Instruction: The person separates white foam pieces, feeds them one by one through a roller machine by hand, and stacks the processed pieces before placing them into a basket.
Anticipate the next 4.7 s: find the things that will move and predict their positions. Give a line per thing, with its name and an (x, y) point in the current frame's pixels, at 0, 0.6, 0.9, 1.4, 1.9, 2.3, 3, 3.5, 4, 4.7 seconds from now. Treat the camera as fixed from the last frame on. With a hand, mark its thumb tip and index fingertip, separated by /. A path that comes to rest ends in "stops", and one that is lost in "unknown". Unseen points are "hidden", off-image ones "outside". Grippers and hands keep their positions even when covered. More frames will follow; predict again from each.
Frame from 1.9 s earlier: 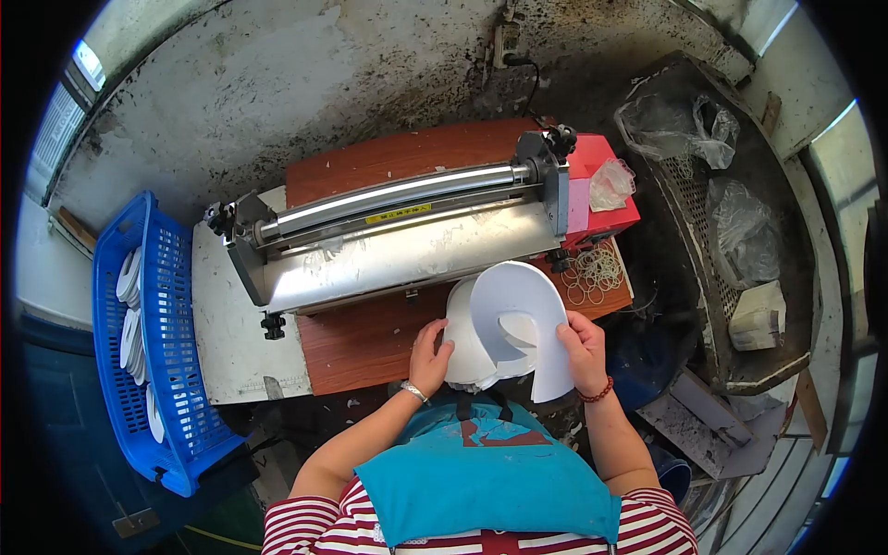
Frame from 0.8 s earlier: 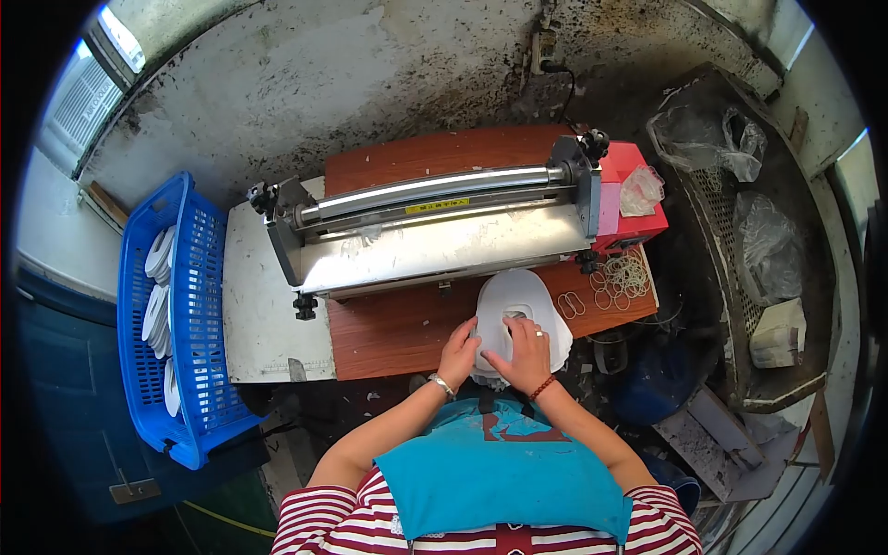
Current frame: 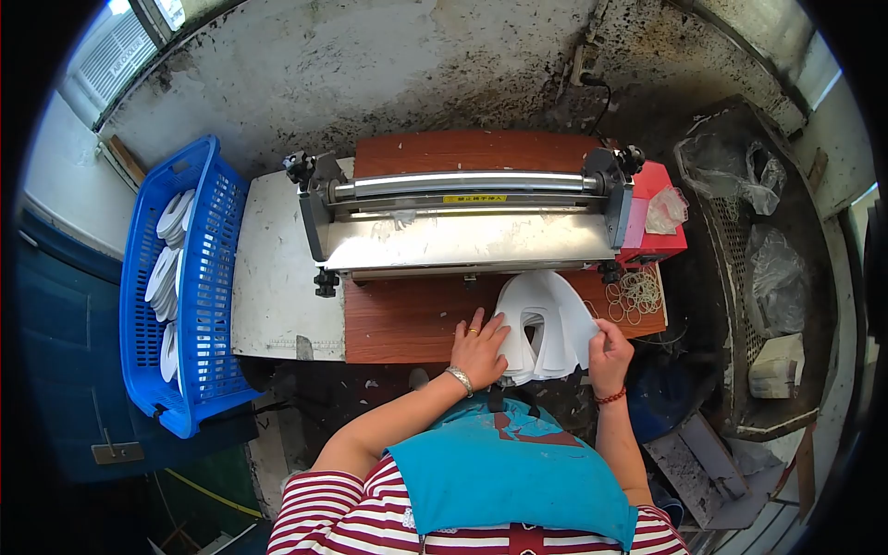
stack of white U-shaped foam pieces: (534, 330) (540, 329) (533, 326) (525, 330) (527, 327) (527, 318) (516, 301) stops
left hand: (501, 356)/(507, 328) (494, 342)/(501, 319) (494, 340)/(494, 313) (524, 351)/(495, 316) (515, 350)/(493, 315) (497, 347)/(494, 315) (471, 174)/(467, 165) (481, 113)/(486, 102) (484, 127)/(486, 122) (467, 104)/(478, 89)
right hand: (599, 333)/(597, 321) (593, 340)/(586, 330) (577, 347)/(582, 337) (553, 343)/(567, 324) (557, 331)/(575, 309) (558, 339)/(574, 325) (536, 263)/(529, 271) (540, 256)/(536, 257) (535, 246)/(534, 251) (537, 244)/(537, 253)

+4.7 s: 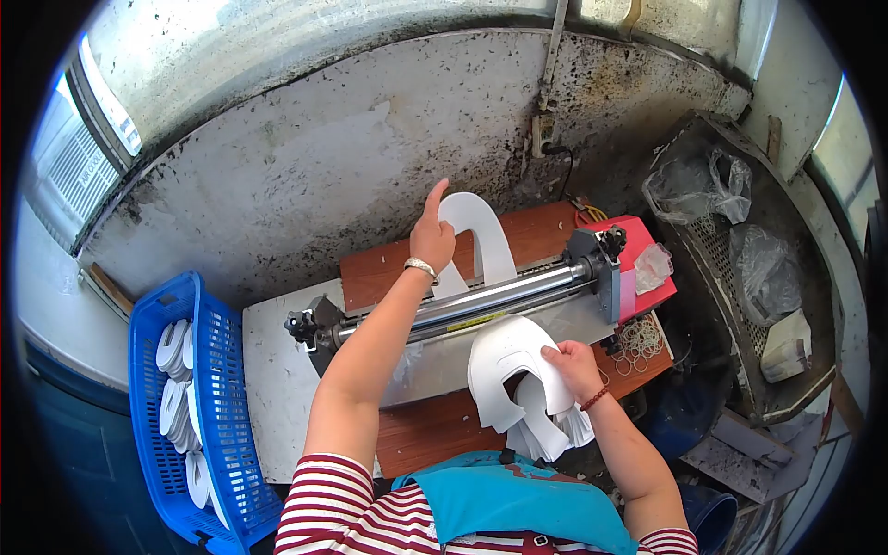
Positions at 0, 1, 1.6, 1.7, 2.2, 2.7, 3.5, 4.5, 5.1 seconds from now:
bunch of white foam pieces: (475, 236) (485, 247) (475, 243) (453, 229) (259, 294) (276, 376) stops
bunch of white foam pieces: hidden hidden hidden hidden hidden (554, 408) (521, 381) (512, 366) (512, 363)
bunch of white foam pieces: hidden hidden hidden hidden hidden hidden (481, 260) (482, 241) (483, 235)
left hand: (448, 227)/(455, 208) (458, 241)/(460, 227) (451, 236)/(447, 220) (421, 220)/(410, 190) (258, 331)/(261, 314) (309, 382)/(308, 371) (467, 251)/(473, 234) (457, 243)/(468, 216) (451, 229)/(468, 205)
right hand: (542, 347)/(544, 354) (544, 351)/(548, 345) (561, 366)/(564, 365) (568, 388)/(577, 378) (571, 400)/(583, 380) (577, 422)/(581, 402) (550, 364)/(546, 363) (543, 353)/(542, 357) (542, 346)/(544, 356)

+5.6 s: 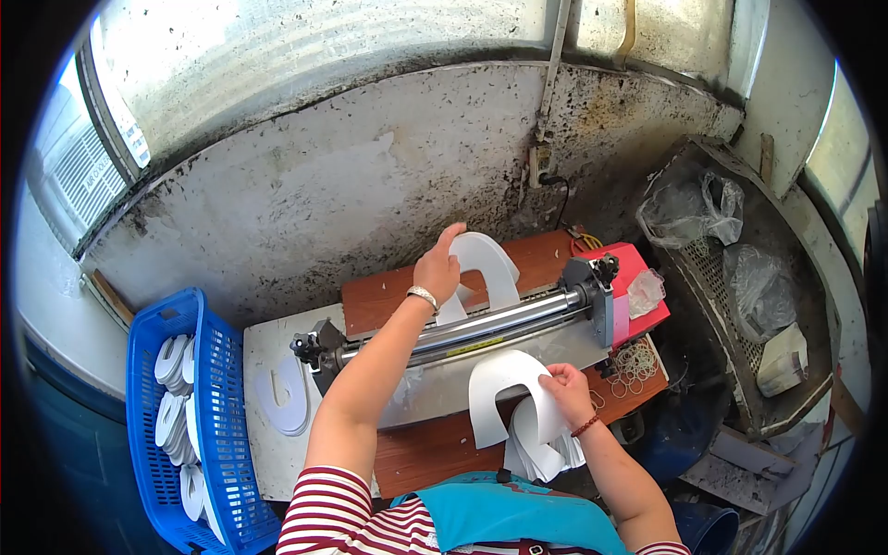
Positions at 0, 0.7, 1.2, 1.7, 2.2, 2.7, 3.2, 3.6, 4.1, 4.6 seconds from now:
bunch of white foam pieces: (480, 268) (451, 256) (253, 312) (282, 395) stops
bunch of white foam pieces: hidden hidden hidden (536, 440) (498, 392) (507, 394) (513, 392) (510, 396) (504, 382) (496, 373)
bunch of white foam pieces: hidden hidden hidden hidden hidden (467, 257) (469, 263) (486, 288) (485, 296) (463, 291)
left hand: (455, 264)/(466, 243) (422, 239)/(426, 211) (249, 350)/(250, 329) (292, 413)/(286, 397) (477, 313)/(469, 316) (446, 266)/(462, 251) (447, 256)/(458, 237) (469, 282)/(476, 265) (468, 300)/(477, 291) (470, 302)/(478, 295)
right hand: (539, 376)/(543, 370) (563, 421)/(577, 401) (560, 424)/(571, 406) (563, 442)/(565, 424) (523, 375)/(520, 384) (533, 378)/(531, 383) (539, 371)/(538, 382) (534, 374)/(535, 376) (530, 361)/(533, 358) (524, 355)/(535, 342)

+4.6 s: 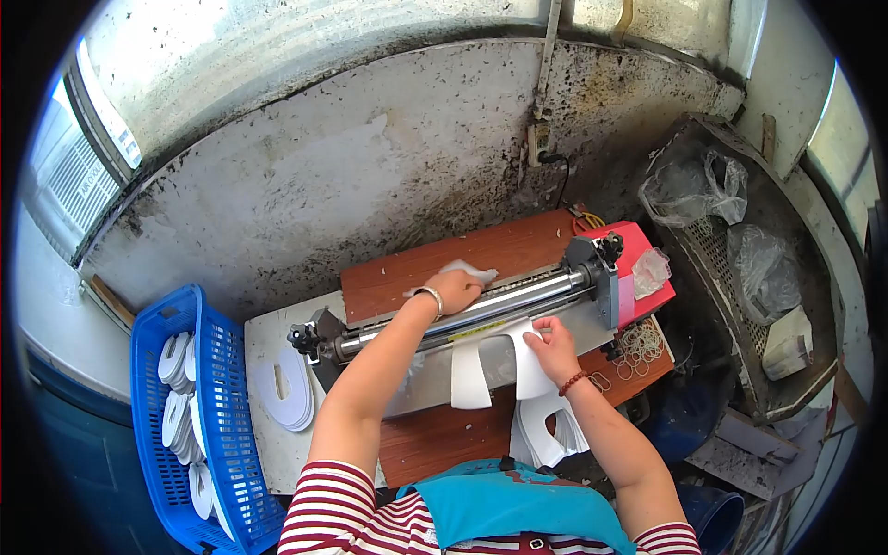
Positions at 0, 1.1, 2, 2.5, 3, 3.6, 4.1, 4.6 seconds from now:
bunch of white foam pieces: (463, 273) (262, 346) (282, 382) stops
bunch of white foam pieces: hidden (543, 419) (505, 378) (506, 371) (509, 370) (511, 371) (507, 363) (501, 364)
bunch of white foam pieces: hidden hidden hidden (461, 265) (470, 237) (472, 233) (486, 277) (469, 239)
left hand: (471, 284)/(479, 278) (263, 385)/(265, 368) (480, 292)/(480, 288) (468, 275)/(477, 271) (455, 252)/(469, 239) (456, 254)/(472, 239) (487, 291)/(487, 289) (460, 267)/(474, 257)
right hand: (528, 338)/(539, 325) (564, 425)/(573, 414) (528, 347)/(526, 356) (531, 342)/(531, 355) (530, 344)/(532, 354) (535, 340)/(535, 350) stops

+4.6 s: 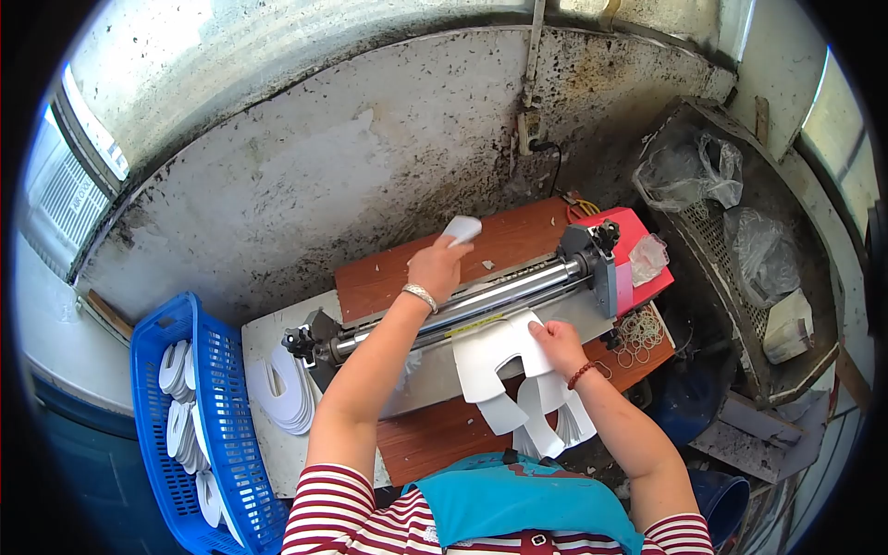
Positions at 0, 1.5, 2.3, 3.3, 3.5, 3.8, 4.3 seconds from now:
bunch of white foam pieces: (461, 232) (452, 245) (270, 390) stops
bunch of white foam pieces: hidden hidden (543, 407) (514, 370) (516, 368) (518, 374) (509, 360)
bunch of white foam pieces: hidden hidden hidden (477, 273) (465, 241) (484, 274) (457, 267)
left hand: (454, 261)/(467, 250) (425, 231)/(421, 210) (291, 433)/(291, 419) (465, 265)/(468, 254) (435, 231)/(455, 211) (470, 276)/(474, 268) (472, 277)/(474, 279)
right hand: (530, 329)/(534, 341) (564, 370)/(570, 356) (563, 413)/(571, 399) (535, 343)/(532, 350) (537, 348)/(533, 356) (534, 339)/(531, 343) (529, 329)/(530, 344)

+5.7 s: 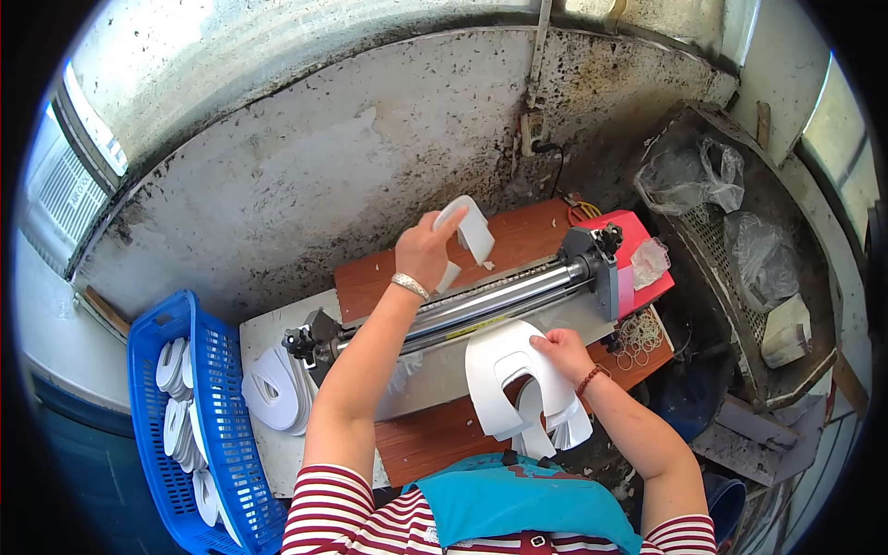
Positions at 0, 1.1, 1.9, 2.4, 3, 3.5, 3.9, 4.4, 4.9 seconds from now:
bunch of white foam pieces: (513, 368) (518, 371) (500, 355) (505, 359) hidden hidden hidden hidden hidden
bunch of white foam pieces: (466, 233) (467, 244) (458, 248) (444, 231) (452, 249) (221, 333) (269, 394) (278, 388) (281, 387)
left hand: (445, 243)/(462, 218) (439, 236)/(452, 208) (462, 274)/(475, 266) (454, 261)/(480, 246) (416, 233)/(426, 203) (238, 372)/(235, 345) (290, 426)/(277, 411) (293, 401)/(269, 382) (304, 400)/(284, 381)
right hand: (531, 340)/(533, 347) (531, 346)/(534, 350) (525, 328)/(526, 340) (523, 332)/(524, 331) (532, 349)/(530, 349) (580, 372)/(576, 370) (609, 349)/(605, 348) (661, 279)/(658, 277) (659, 255)/(660, 255)

